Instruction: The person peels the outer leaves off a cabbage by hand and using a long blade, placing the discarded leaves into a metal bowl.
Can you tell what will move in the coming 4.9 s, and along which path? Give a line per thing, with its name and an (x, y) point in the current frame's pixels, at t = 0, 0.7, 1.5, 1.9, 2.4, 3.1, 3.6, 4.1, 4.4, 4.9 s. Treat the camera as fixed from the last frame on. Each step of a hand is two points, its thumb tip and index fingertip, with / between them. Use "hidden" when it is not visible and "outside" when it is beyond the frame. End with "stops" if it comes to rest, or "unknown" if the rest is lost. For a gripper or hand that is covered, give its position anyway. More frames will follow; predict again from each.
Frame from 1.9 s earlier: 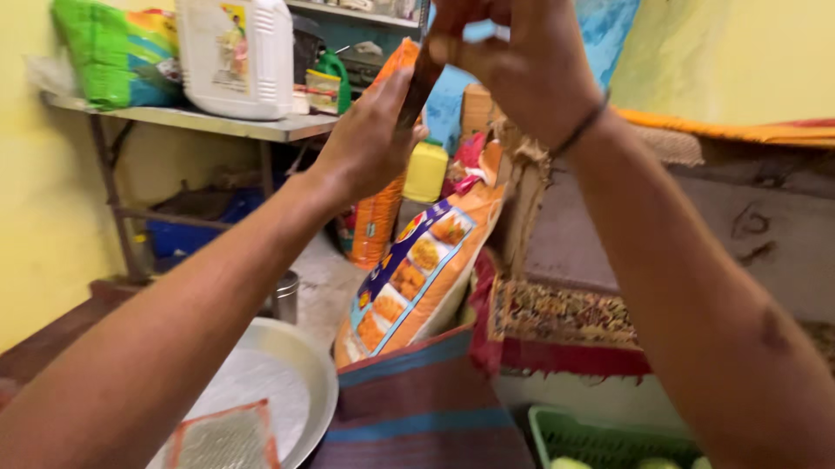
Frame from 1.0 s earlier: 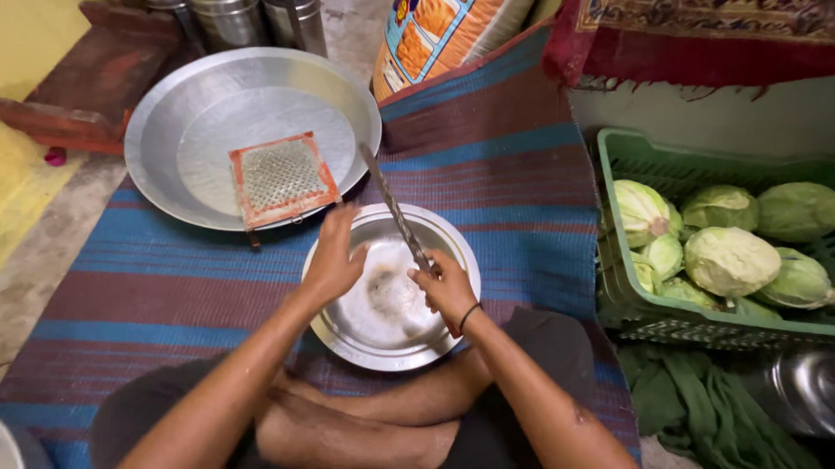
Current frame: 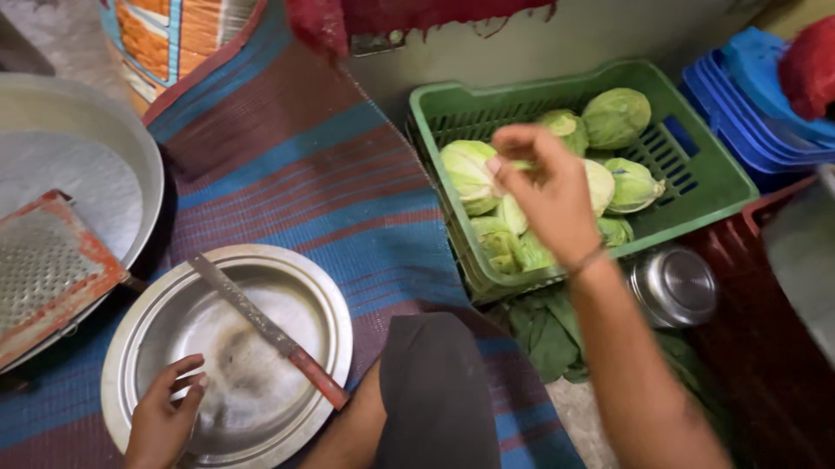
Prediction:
long knife with red handle: (270, 331) (270, 331) (270, 331) (270, 331) (270, 331) (270, 331) (254, 357) (150, 363) (93, 374) (105, 381)
green cabbage head: (470, 176) (449, 160) (488, 176) (323, 322) (408, 349) (91, 426) (122, 412) (117, 420) (103, 436) (107, 436)
left hand: (203, 384)/(199, 362) (197, 379)/(193, 362) (254, 353)/(248, 309) (295, 394)/(271, 280) (421, 369)/(396, 318) outside/(37, 408) outside/(90, 388) outside/(90, 392) outside/(80, 398) outside/(82, 396)
right hand: (493, 169)/(498, 139) (454, 140)/(460, 127) (547, 139)/(475, 136) (372, 290)/(325, 293) (247, 362)/(221, 359) (199, 363)/(227, 338) (245, 385)/(238, 366) (164, 433)/(179, 444) outside/(167, 451) outside/(155, 461)

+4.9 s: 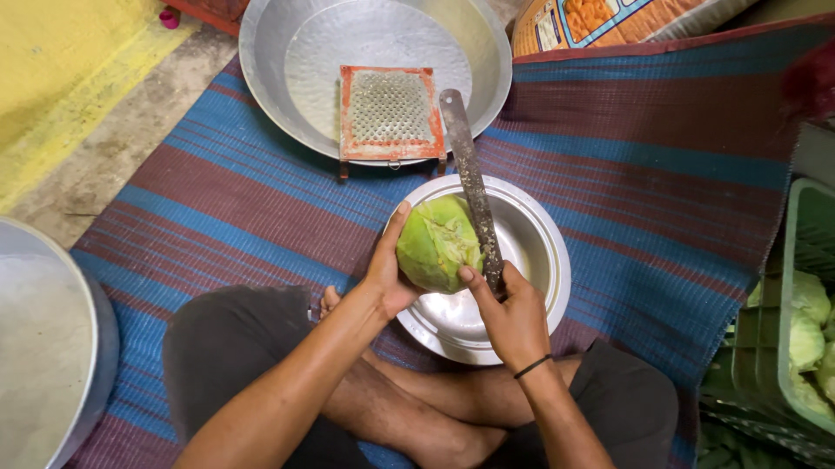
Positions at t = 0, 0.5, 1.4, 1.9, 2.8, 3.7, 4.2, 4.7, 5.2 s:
long knife with red handle: (479, 208) (483, 215) (481, 210) (466, 209) (483, 210) (469, 200) (463, 218) (445, 226) (390, 257)
green cabbage head: (440, 244) (446, 249) (454, 246) (448, 241) (457, 240) (457, 240) (460, 245) (460, 247) (453, 237)
left hand: (400, 202)/(453, 207) (411, 212)/(454, 223) (412, 215)/(455, 225) (401, 214)/(445, 217) (431, 231)/(444, 215) (441, 236)/(437, 210) (449, 239)/(439, 213) (447, 243)/(437, 213) (432, 228)/(435, 210)
right hand: (465, 269)/(482, 289) (477, 268)/(496, 300) (462, 271)/(493, 290) (461, 268)/(473, 296) (489, 261)/(483, 306) (475, 273)/(486, 280) (485, 279)/(482, 269) (480, 284)/(477, 274) (453, 320)/(451, 317)

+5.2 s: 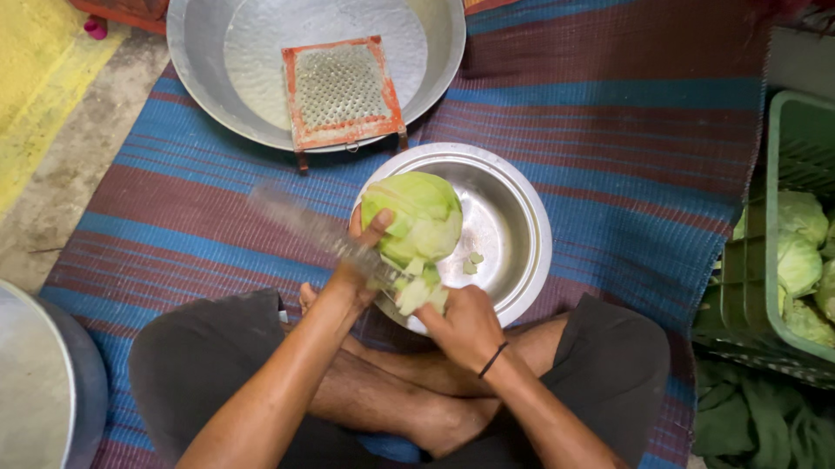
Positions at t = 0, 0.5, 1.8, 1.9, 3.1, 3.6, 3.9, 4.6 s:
long knife with red handle: (352, 250) (489, 169) (426, 209) (427, 200) (433, 177) (427, 189) (424, 193) (469, 233)
left hand: (384, 215)/(390, 194) (339, 195)/(391, 185) (373, 198)/(407, 195) (379, 201)/(409, 195) (347, 194)/(406, 186) (341, 196)/(396, 184) stops
right hand: (420, 306)/(420, 303) (482, 268)/(505, 238) (453, 265)/(459, 297) (454, 260)/(459, 293) (458, 238)/(456, 265) (440, 256)/(437, 287) (431, 244)/(435, 287) (485, 235)/(466, 291)

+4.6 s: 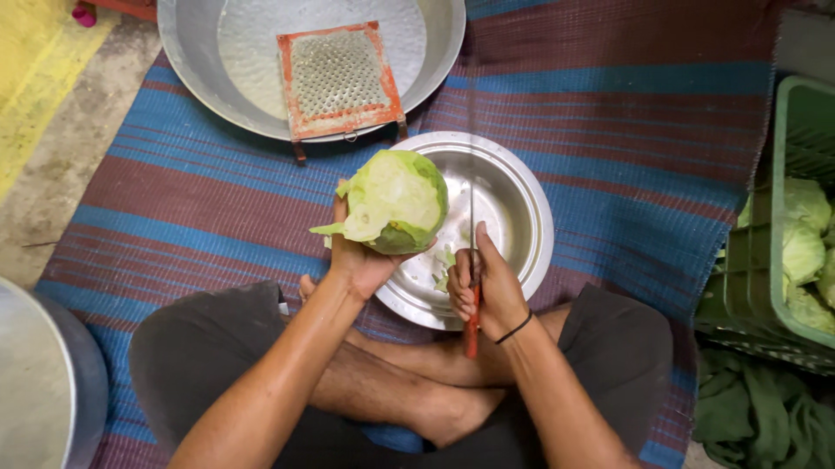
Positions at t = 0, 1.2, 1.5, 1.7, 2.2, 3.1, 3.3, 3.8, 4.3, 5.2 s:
long knife with red handle: (472, 221) (496, 206) (523, 210) (550, 236) (576, 196) (539, 183) (515, 188) (515, 203) (493, 207) (444, 202)
green cabbage head: (397, 202) (422, 223) (432, 227) (449, 222) (462, 226) (457, 197) (451, 210) (448, 218) (446, 242) (439, 217)
large outer cabbage leaf: hidden (467, 250) (491, 252) (519, 232) (539, 217) (512, 249) (499, 250) (501, 228) stops
left hand: (337, 186)/(396, 175) (438, 212)/(381, 195) (438, 220)/(390, 205) (440, 239)/(418, 200) (463, 210)/(475, 186) (442, 205)/(420, 161) (451, 184)/(431, 159) (439, 250)/(422, 176) (426, 260)/(423, 213) (434, 229)/(408, 188)
right hand: (489, 224)/(469, 281) (470, 256)/(473, 264) (489, 250)/(493, 257) (527, 230)/(527, 234) (541, 213)/(541, 216) (526, 230)/(537, 229) (494, 231)/(508, 225) (488, 226)/(503, 225) (479, 214)/(479, 219) (461, 238)/(471, 238)

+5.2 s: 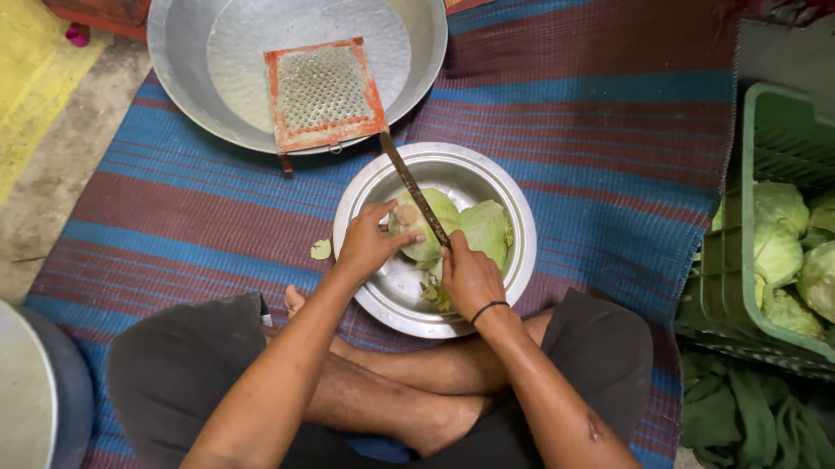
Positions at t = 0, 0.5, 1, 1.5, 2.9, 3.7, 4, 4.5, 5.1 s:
long knife with red handle: (428, 212) (430, 207) (433, 210) (488, 205) (495, 184) (500, 197) (475, 215) (494, 194) (457, 217)
green cabbage head: (424, 227) (427, 222) (429, 229) (430, 231) (433, 208) (424, 217) (431, 207) (401, 208) (410, 208)
left hand: (419, 238)/(394, 200) (424, 243)/(400, 201) (428, 249)/(408, 202) (426, 253)/(406, 206) (426, 261)/(402, 162) (434, 272)/(400, 171) (429, 268)/(359, 161) (410, 247)/(367, 158) (424, 244)/(383, 161)
right hand: (445, 247)/(455, 246) (448, 247)/(456, 243) (453, 253)/(459, 254) (496, 249)/(500, 246) (494, 215)/(479, 201) (490, 224)/(484, 214) (490, 225)/(456, 228) (487, 226)/(469, 243) (455, 233)/(447, 258)

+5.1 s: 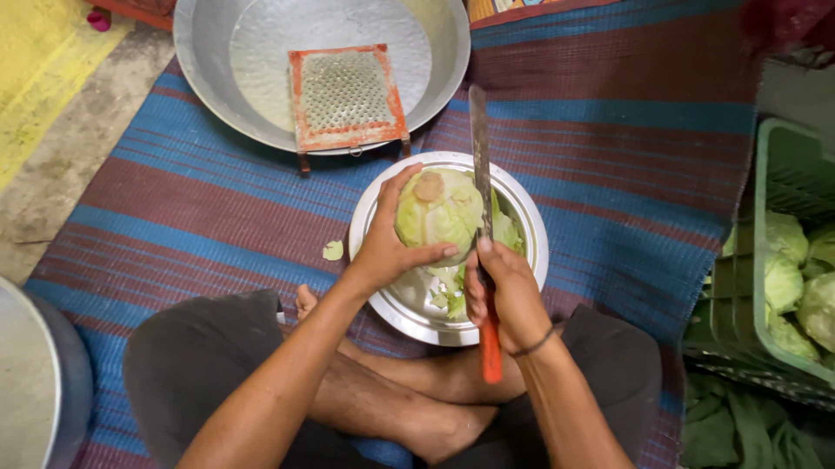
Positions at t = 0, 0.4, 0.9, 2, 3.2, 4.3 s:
long knife with red handle: (485, 228) (477, 237) (469, 235) (476, 259) (526, 218) (497, 211)
green cabbage head: (440, 215) (438, 212) (436, 207) (437, 212) (459, 232) (446, 234)
left hand: (451, 252)/(416, 167) (450, 244)/(413, 166) (447, 239)/(407, 169) (447, 248)/(419, 179) (437, 267)/(433, 183) (434, 230)/(433, 184)
right hand: (483, 243)/(472, 268) (478, 242)/(467, 266) (467, 241)/(457, 267) (476, 265)/(471, 286) (517, 246)/(507, 267) (482, 246)/(492, 265)

